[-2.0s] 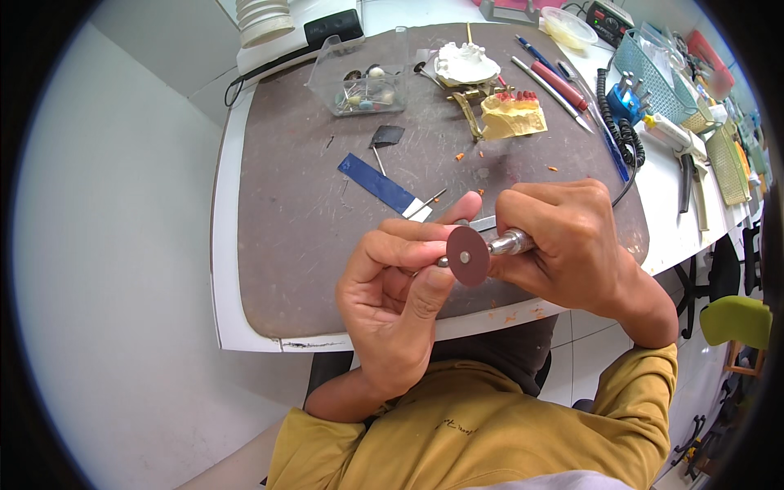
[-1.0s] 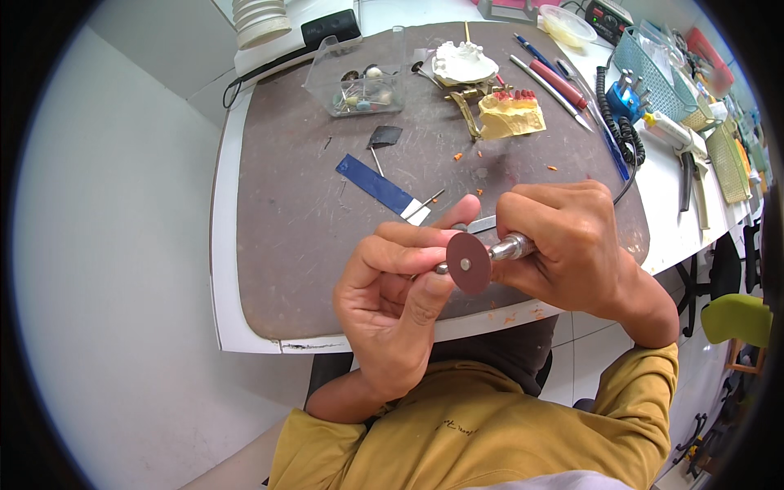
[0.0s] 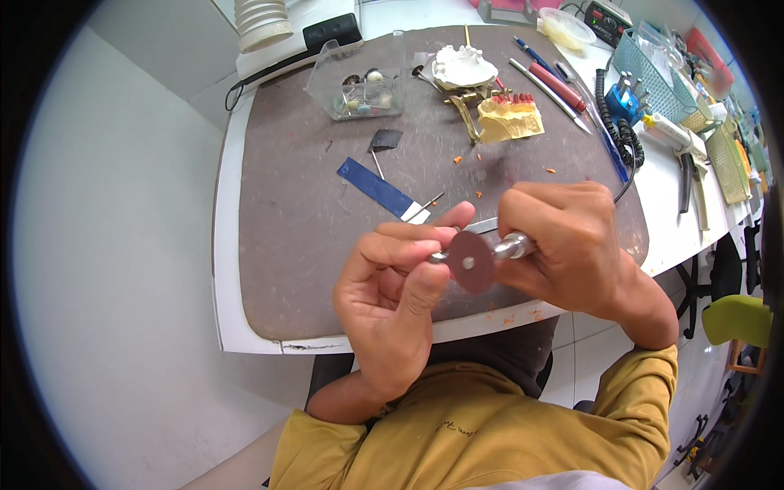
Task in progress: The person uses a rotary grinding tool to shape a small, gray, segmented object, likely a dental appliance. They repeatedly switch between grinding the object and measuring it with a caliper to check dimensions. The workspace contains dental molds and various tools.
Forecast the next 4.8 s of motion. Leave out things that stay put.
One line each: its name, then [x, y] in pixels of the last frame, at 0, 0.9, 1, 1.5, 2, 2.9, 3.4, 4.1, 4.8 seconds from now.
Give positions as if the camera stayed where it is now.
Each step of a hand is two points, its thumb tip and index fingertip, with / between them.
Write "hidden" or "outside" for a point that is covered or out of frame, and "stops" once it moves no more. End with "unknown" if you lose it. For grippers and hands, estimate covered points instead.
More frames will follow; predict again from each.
rotary grinding handpiece with disc: [519, 245] [591, 141] [590, 142] [583, 148] [587, 151] [598, 163] stops
gray segmented dental bridge: [439, 257] [439, 244] [439, 243] [432, 243] [429, 248] [404, 258] [412, 263] [419, 272] [419, 273]
metal dental caliper: [484, 227] [484, 227] [484, 227] [484, 227] [484, 227] [467, 224] [465, 239] [465, 245] [465, 246]
left hand: [439, 269]/[428, 249] [424, 255]/[422, 230] [425, 257]/[417, 232] [417, 254]/[408, 232] [407, 250]/[405, 226] [380, 257]/[397, 220] [393, 261]/[408, 228] [402, 265]/[410, 239] [402, 265]/[410, 239]
right hand: [471, 263]/[525, 235] [588, 146]/[587, 121] [587, 146]/[586, 122] [583, 150]/[582, 132] [584, 148]/[586, 128] [475, 236]/[478, 221] [472, 247]/[490, 247] [471, 255]/[492, 251] [473, 257]/[495, 254]

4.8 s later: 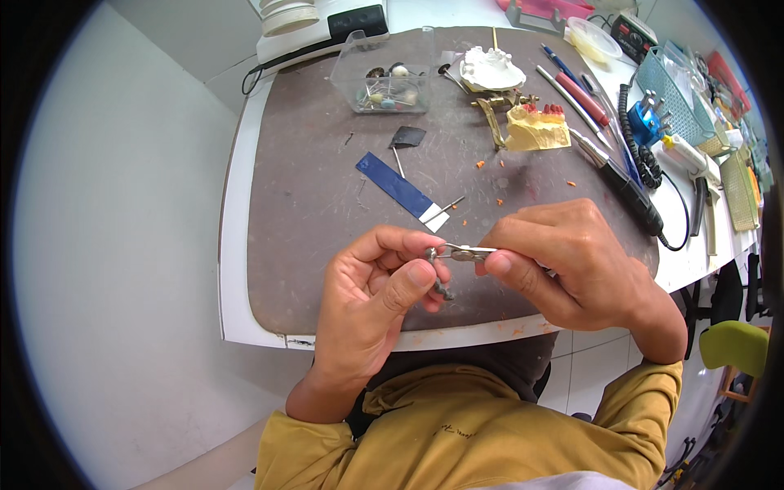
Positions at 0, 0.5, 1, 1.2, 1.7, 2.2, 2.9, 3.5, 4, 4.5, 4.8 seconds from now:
gray segmented dental bridge: [437, 278] [437, 276] [424, 276] [434, 274] [443, 271] [436, 237] [450, 165] [442, 167] [449, 171] [458, 182] [457, 181]
metal dental caliper: [485, 254] [486, 253] [494, 261] [494, 267] [498, 272] [505, 260] [525, 230] [526, 233] [516, 229] stops
left hand: [422, 269]/[430, 243] [419, 267]/[432, 241] [415, 255]/[445, 243] [426, 255]/[454, 253] [433, 253]/[452, 268] [433, 197]/[452, 233] [439, 198]/[431, 128] [429, 178]/[447, 153] [446, 182]/[458, 155] [451, 192]/[466, 166] [450, 193]/[460, 166]
right hand: [493, 266]/[513, 264] [493, 264]/[514, 264] [506, 262]/[528, 275] [508, 265]/[531, 280] [512, 270]/[538, 285] [508, 248]/[513, 271] [521, 184]/[484, 235] [523, 185]/[483, 236] [518, 188]/[475, 229] [519, 194]/[477, 248] [519, 194]/[491, 259]

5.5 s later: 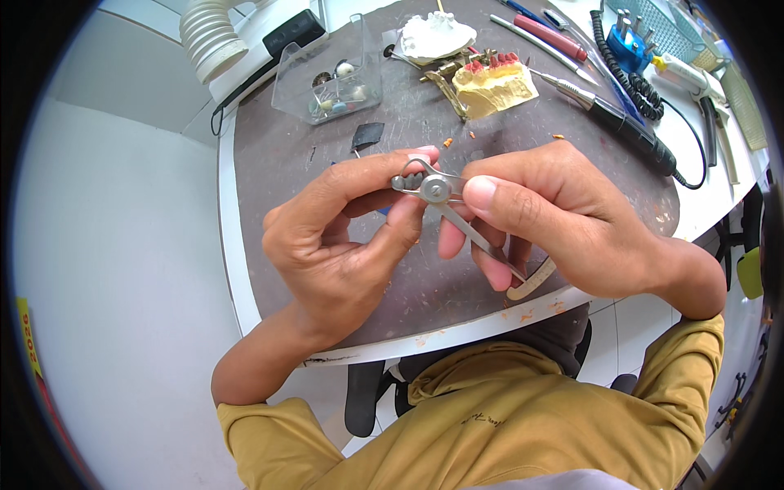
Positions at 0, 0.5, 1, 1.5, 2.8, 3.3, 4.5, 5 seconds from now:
rotary grinding handpiece with disc: [611, 116] [611, 116] [611, 116] [611, 116] [563, 215] stops
gray segmented dental bridge: [409, 181] [393, 169] [388, 168] [386, 156] [467, 270] stops
metal dental caliper: [472, 229] [471, 226] [469, 224] [491, 211] [482, 211] stops
left hand: [408, 195]/[412, 163] [410, 188]/[398, 143] [400, 187]/[383, 148] [393, 171]/[386, 132] [455, 257]/[489, 245] stops
right hand: [475, 177]/[464, 256] [466, 174]/[451, 244] [460, 177]/[448, 242] [503, 221]/[514, 212] [505, 261]/[572, 207] stops

